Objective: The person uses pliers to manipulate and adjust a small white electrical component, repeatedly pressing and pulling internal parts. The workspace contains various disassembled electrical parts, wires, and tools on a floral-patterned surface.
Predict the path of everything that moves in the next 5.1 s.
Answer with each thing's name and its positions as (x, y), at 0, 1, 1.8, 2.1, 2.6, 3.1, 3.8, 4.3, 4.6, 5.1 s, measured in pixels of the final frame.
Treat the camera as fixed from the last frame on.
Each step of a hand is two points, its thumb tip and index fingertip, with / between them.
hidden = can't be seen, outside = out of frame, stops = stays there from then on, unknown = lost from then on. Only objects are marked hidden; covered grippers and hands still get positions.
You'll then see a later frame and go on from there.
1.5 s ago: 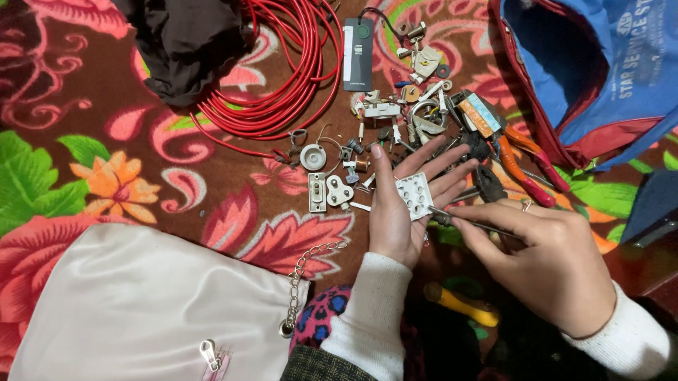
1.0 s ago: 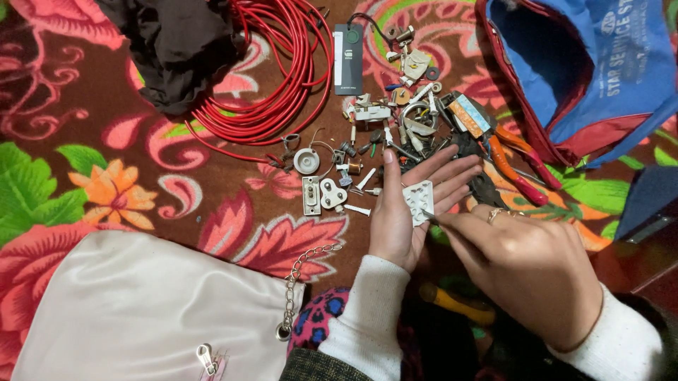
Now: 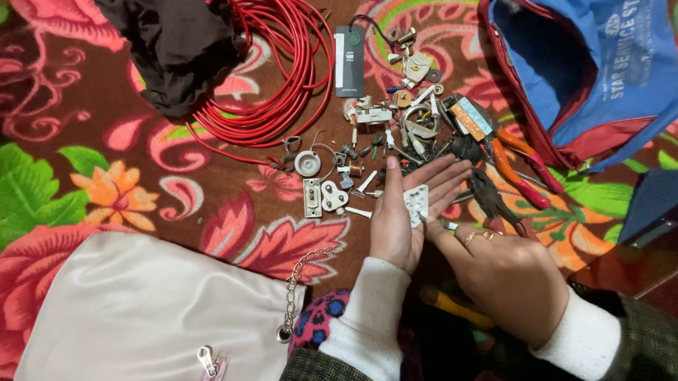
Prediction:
thin metal screwdriver with dark grip: (425, 218) (431, 216) (436, 220) (436, 225) (435, 220) (457, 228) (445, 226) (451, 238) (451, 238) (452, 229)
left hand: (391, 157)/(455, 160) (380, 154)/(444, 155) (380, 155)/(437, 157) (387, 155)/(447, 159) (390, 154)/(445, 156) (403, 156)/(453, 163) (393, 152)/(445, 151) (391, 151)/(447, 157) (395, 153)/(452, 163) (395, 155)/(461, 164)
right hand: (445, 246)/(429, 221) (445, 224)/(430, 222) (457, 233)/(444, 218) (461, 236)/(447, 224) (462, 230)/(445, 218) (446, 230)/(440, 234) (462, 231)/(436, 227) (441, 242)/(432, 224) (442, 242)/(435, 223) (440, 227)/(431, 230)

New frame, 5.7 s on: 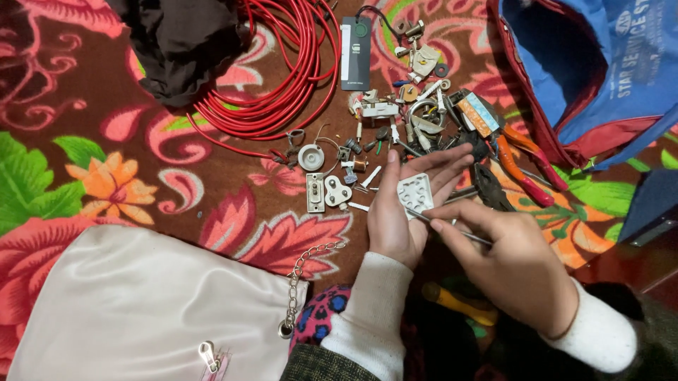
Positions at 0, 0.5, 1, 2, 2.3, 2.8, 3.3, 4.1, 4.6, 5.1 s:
white square electrical socket: (415, 195) (415, 197) (430, 194) (423, 195) (417, 196) (420, 198) (420, 198) (405, 196) stops
thin metal screwdriver with dark grip: (449, 226) (455, 229) (455, 220) (434, 218) (414, 212) (425, 216) (454, 228) (438, 204) (434, 217) (435, 216)
left hand: (394, 149)/(458, 154) (382, 152)/(445, 157) (407, 150)/(474, 166) (398, 153)/(459, 182) (397, 149)/(455, 168) (393, 152)/(445, 188) (395, 153)/(456, 179) (368, 153)/(424, 165) (356, 157)/(410, 169) (358, 157)/(410, 171)
right hand: (437, 231)/(433, 223) (441, 230)/(451, 230) (437, 224)/(441, 219) (443, 217)/(414, 211) (431, 238)/(418, 205) (444, 231)/(416, 204) (436, 228)/(429, 204) (451, 214)/(470, 202) (463, 242)/(460, 203) (459, 215)/(476, 198)

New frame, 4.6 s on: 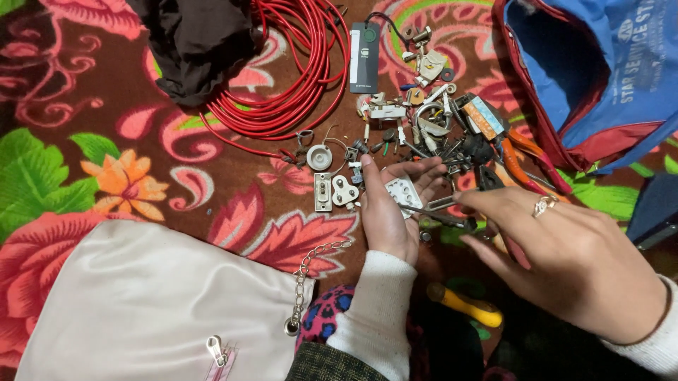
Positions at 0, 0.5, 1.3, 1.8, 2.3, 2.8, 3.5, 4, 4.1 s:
thin metal screwdriver with dark grip: (441, 217) (441, 216) (439, 205) (439, 208) (445, 211) (443, 211) (442, 209) (453, 211) (456, 210)
left hand: (363, 158)/(416, 171) (365, 159)/(416, 172) (360, 163)/(405, 175) (359, 165)/(406, 176) (362, 160)/(414, 172) (363, 153)/(413, 167) (360, 156)/(422, 165) (386, 150)/(427, 162) (382, 150)/(428, 163)
right hand: (468, 241)/(466, 203) (465, 215)/(482, 198) (455, 230)/(456, 173) (463, 229)/(481, 212) (470, 239)/(464, 214) (464, 239)/(465, 172) (459, 244)/(466, 190) (464, 229)/(474, 207) (465, 243)/(472, 187)

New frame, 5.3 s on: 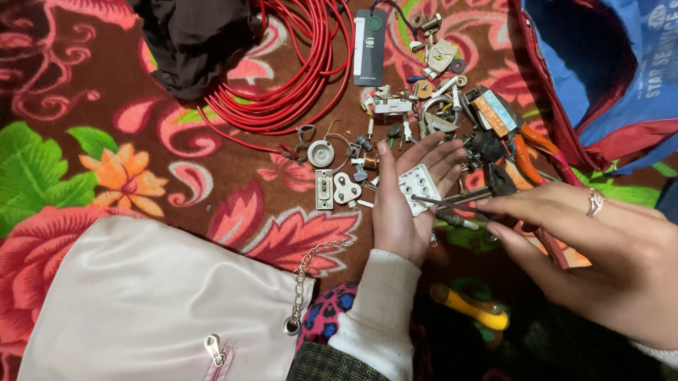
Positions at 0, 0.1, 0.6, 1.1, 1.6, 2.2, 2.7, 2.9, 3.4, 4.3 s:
thin metal screwdriver with dark grip: (462, 207) (464, 205) (468, 216) (466, 213) (450, 203) (456, 210) (452, 202) (458, 207) (485, 193) (460, 197)
left hand: (380, 144)/(443, 137) (382, 141)/(444, 131) (379, 144)/(454, 134) (391, 143)/(449, 137) (373, 148)/(429, 144) (378, 149)/(432, 150) (377, 147)/(439, 151) stops
right hand: (493, 233)/(480, 206) (491, 228)/(488, 200) (496, 242)/(477, 216) (484, 239)/(484, 190) (474, 210)/(496, 205) (479, 230)/(492, 205) (481, 224)/(469, 196) (486, 225)/(493, 195) (520, 202)/(522, 181) (491, 226)/(482, 187)

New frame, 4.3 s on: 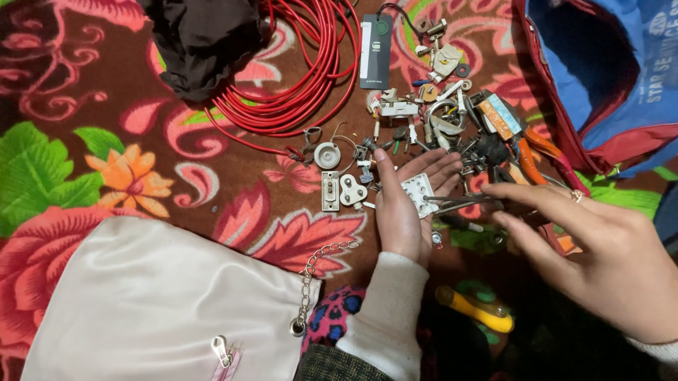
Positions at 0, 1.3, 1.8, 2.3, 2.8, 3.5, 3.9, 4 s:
thin metal screwdriver with dark grip: (467, 199) (465, 207) (495, 204) (479, 193) (472, 202) (470, 199) (484, 204) (481, 203)
right hand: (499, 228)/(490, 189) (484, 243)/(487, 185) (522, 228)/(520, 203) (512, 214)/(510, 192) (490, 228)/(499, 201) (494, 231)/(484, 196) (519, 228)/(508, 198) (507, 227)/(502, 198)

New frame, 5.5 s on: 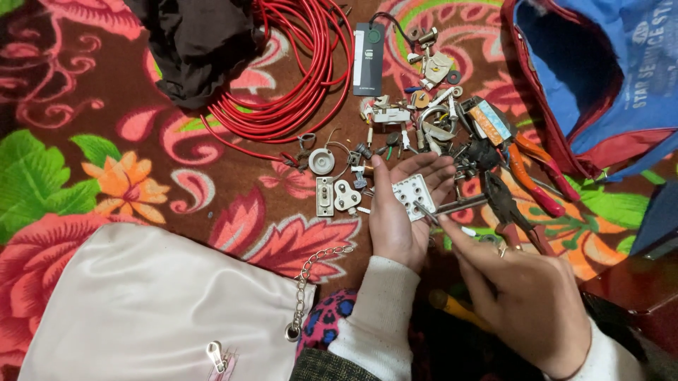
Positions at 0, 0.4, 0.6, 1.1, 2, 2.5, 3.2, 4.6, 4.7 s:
white square electrical socket: (413, 197) (416, 199) (421, 201) (415, 200) (418, 198) (421, 200) (431, 197) (437, 203) (437, 202)
thin metal screwdriver with dark grip: (428, 214) (420, 201) (421, 203) (418, 202) (433, 206) (428, 205) (472, 223) (444, 221) (475, 233)
left hand: (374, 156)/(434, 157) (376, 158)/(439, 161) (383, 159)/(444, 166) (376, 158)/(438, 165) (379, 155)/(450, 166) (382, 155)/(457, 174) (410, 161)/(468, 186) (425, 163)/(469, 200) (426, 164)/(468, 200)
right hand: (466, 258)/(446, 219) (451, 244)/(433, 212) (454, 246)/(434, 212) (449, 238)/(432, 207) (470, 237)/(445, 207) (463, 231)/(442, 209) (460, 224)/(438, 207) (465, 247)/(443, 215) (460, 234)/(442, 213)

